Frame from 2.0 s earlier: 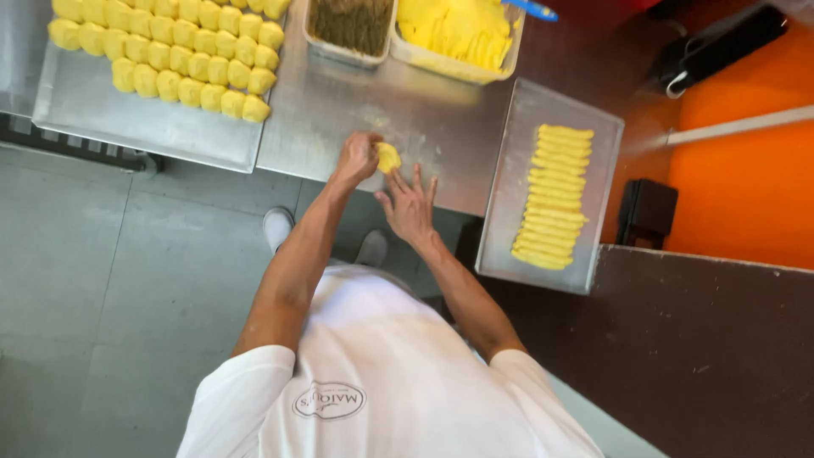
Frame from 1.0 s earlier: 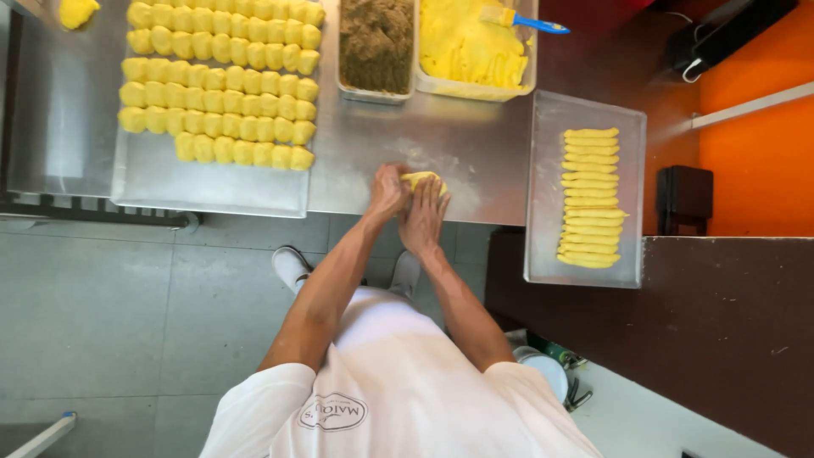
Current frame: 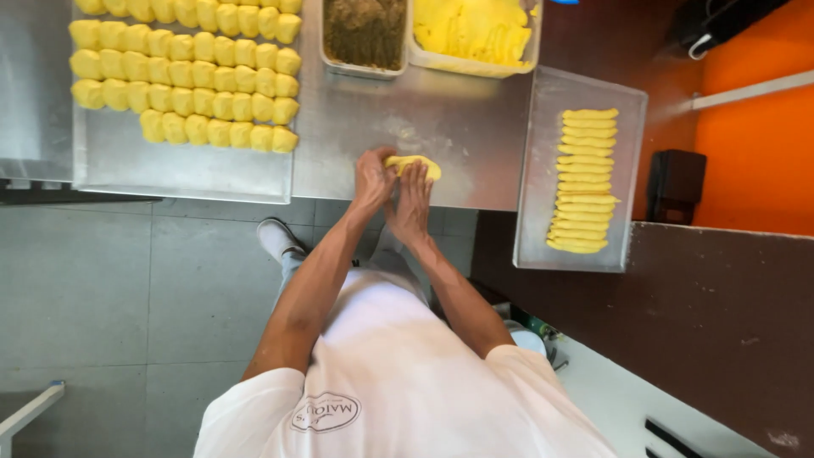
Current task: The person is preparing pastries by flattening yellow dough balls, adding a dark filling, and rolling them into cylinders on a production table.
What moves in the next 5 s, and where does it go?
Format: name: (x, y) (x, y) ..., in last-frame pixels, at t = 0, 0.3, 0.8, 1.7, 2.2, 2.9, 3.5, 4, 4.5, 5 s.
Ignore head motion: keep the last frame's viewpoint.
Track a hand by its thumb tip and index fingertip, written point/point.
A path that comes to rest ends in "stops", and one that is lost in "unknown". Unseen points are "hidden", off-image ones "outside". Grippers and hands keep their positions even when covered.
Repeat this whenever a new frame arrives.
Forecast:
yellow dough piece: (415, 165) (401, 166) (399, 166) (392, 166) (409, 168) (399, 163) (393, 153) stops
left hand: (395, 167)/(396, 154) (355, 169)/(357, 157) (367, 169)/(360, 148) (344, 152)/(345, 134) (404, 164)/(401, 154) (377, 117)/(361, 105) (363, 102)/(341, 63) (363, 102)/(340, 67) (271, 295)/(248, 285) (263, 262)/(249, 245)
right hand: (385, 199)/(406, 166) (343, 204)/(356, 164) (419, 208)/(434, 179) (324, 197)/(338, 161) (430, 184)/(441, 158) (383, 138)/(403, 115) (395, 73)/(393, 55) (407, 86)/(392, 51) (382, 165)/(364, 141) (438, 185)/(416, 164)

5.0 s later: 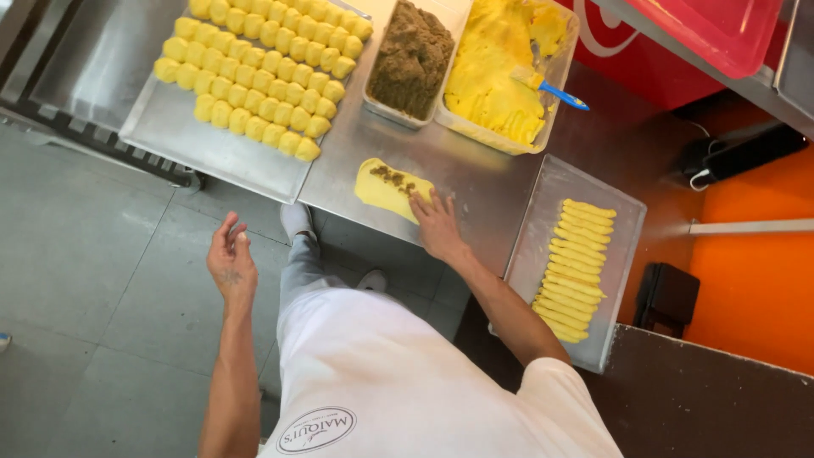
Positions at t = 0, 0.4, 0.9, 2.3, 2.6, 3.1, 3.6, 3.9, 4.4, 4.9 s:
left hand: (240, 237)/(233, 217) (265, 135)/(271, 116) (290, 190)/(295, 172) (227, 271)/(227, 255) (243, 191)/(251, 178) (243, 136)/(258, 128) (253, 120)/(267, 111) (229, 126)/(244, 118) (233, 140)/(249, 136) (250, 156)/(266, 152)
right hand: (427, 226)/(411, 201) (392, 217)/(405, 193) (400, 207)/(409, 182) (413, 102)/(395, 100) (393, 204)/(419, 182) (393, 203)/(414, 192) (368, 162)/(391, 157) (351, 172)/(376, 167) (345, 155)/(371, 148) (370, 182)/(398, 178)

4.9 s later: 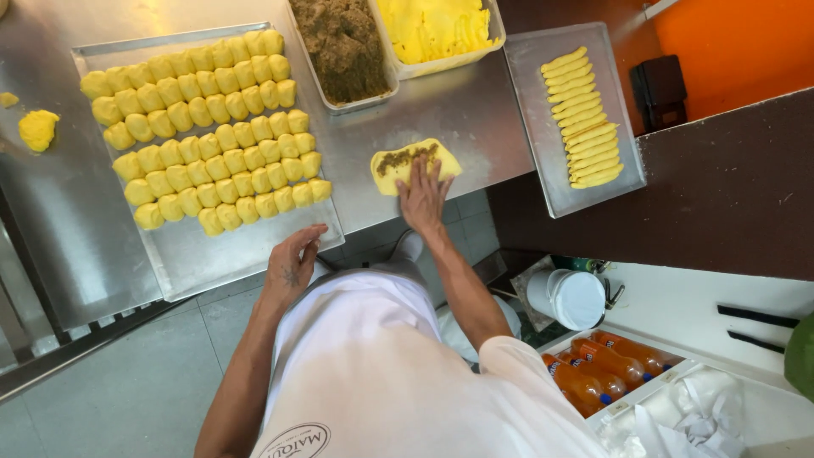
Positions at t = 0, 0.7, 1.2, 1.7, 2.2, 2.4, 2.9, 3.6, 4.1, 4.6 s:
yellow dough piece: (415, 167) (415, 167) (417, 161) (426, 167) (420, 167) (422, 165) (437, 164) (448, 176) (462, 177) (519, 166)
left hand: (316, 242)/(326, 228) (304, 254)/(313, 240) (382, 147)/(369, 136) (390, 167)/(369, 157) (388, 144)/(363, 133) (403, 162)/(372, 146) (435, 179)/(407, 163) (473, 230)/(449, 204) (471, 222)/(453, 196) (524, 183)/(509, 171)
right hand: (399, 181)/(416, 159) (413, 175)/(434, 146) (431, 195)/(440, 162) (475, 178)/(463, 151) (466, 205)/(454, 174) (480, 200)/(468, 184) (521, 161)/(514, 154) (470, 196)/(451, 184) (486, 187)/(469, 173) (538, 155)/(533, 146)

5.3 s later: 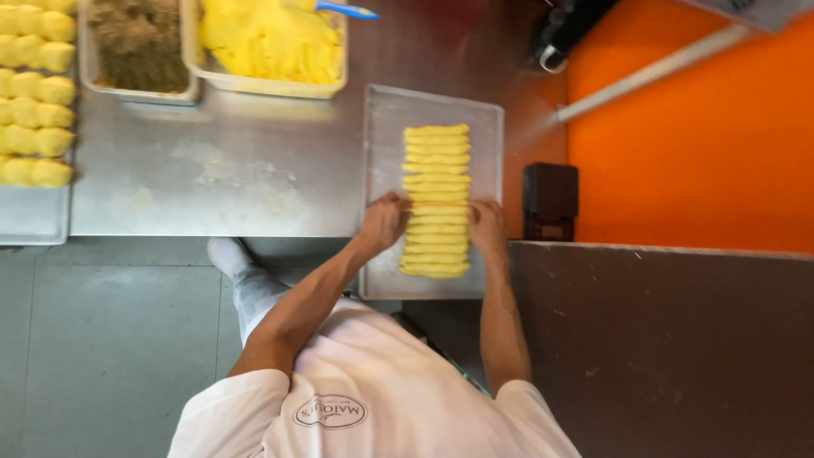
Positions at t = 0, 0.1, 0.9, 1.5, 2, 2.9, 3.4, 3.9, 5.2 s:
yellow dough piece: outside outside outside outside (233, 193) (242, 202) (248, 198) (253, 187) (204, 185)
left hand: (407, 214)/(410, 208) (384, 214)/(390, 203) outside outside (216, 177)/(226, 173) (234, 200)/(238, 186) (233, 202)/(227, 186) (244, 191)/(243, 174) (145, 183)/(141, 163)
right hand: (467, 211)/(468, 201) (460, 202)/(465, 184) (267, 98)/(273, 92) (252, 72)/(259, 71) (215, 210)/(215, 196) (214, 243)/(214, 213) (230, 234)/(238, 213) (234, 227)/(233, 200) (192, 226)/(195, 200)

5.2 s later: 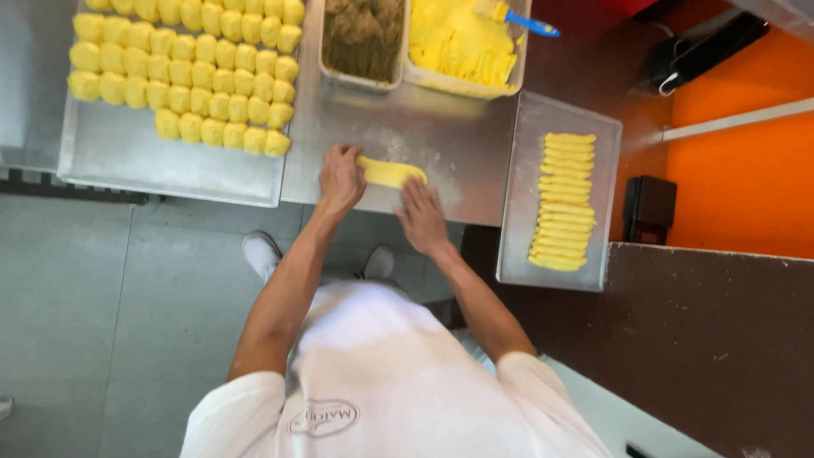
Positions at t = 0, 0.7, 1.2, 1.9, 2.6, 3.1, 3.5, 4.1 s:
left hand: (361, 168)/(361, 151) (341, 163)/(347, 151) (394, 172)/(397, 152) (381, 129)/(365, 119) (357, 109)/(354, 98) (328, 102)/(344, 92) (268, 220)/(266, 199) (281, 244)/(279, 222)
right hand: (396, 209)/(401, 187) (323, 183)/(352, 159) (424, 207)/(434, 181) (388, 135)/(406, 118) (331, 82)/(322, 57) (385, 110)/(369, 78) (366, 166)/(356, 144) (438, 193)/(414, 171)

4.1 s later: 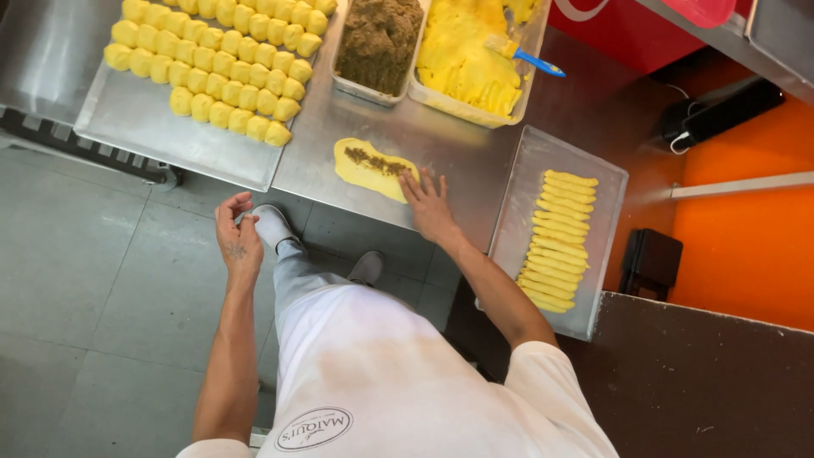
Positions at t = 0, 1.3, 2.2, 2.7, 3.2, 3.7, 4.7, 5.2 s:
left hand: (248, 220)/(249, 197) (205, 40)/(219, 34) (211, 39)/(224, 33) (264, 99)/(278, 80) (319, 184)/(326, 169) (253, 177)/(258, 160) (365, 150)/(351, 123) (382, 154)/(355, 129)
right hand: (422, 207)/(401, 180) (328, 152)/(356, 153) (409, 80)/(390, 65) (325, 69)/(357, 41) (388, 122)/(392, 87) (332, 108)/(348, 73) (435, 164)/(451, 145) (508, 188)/(510, 174)

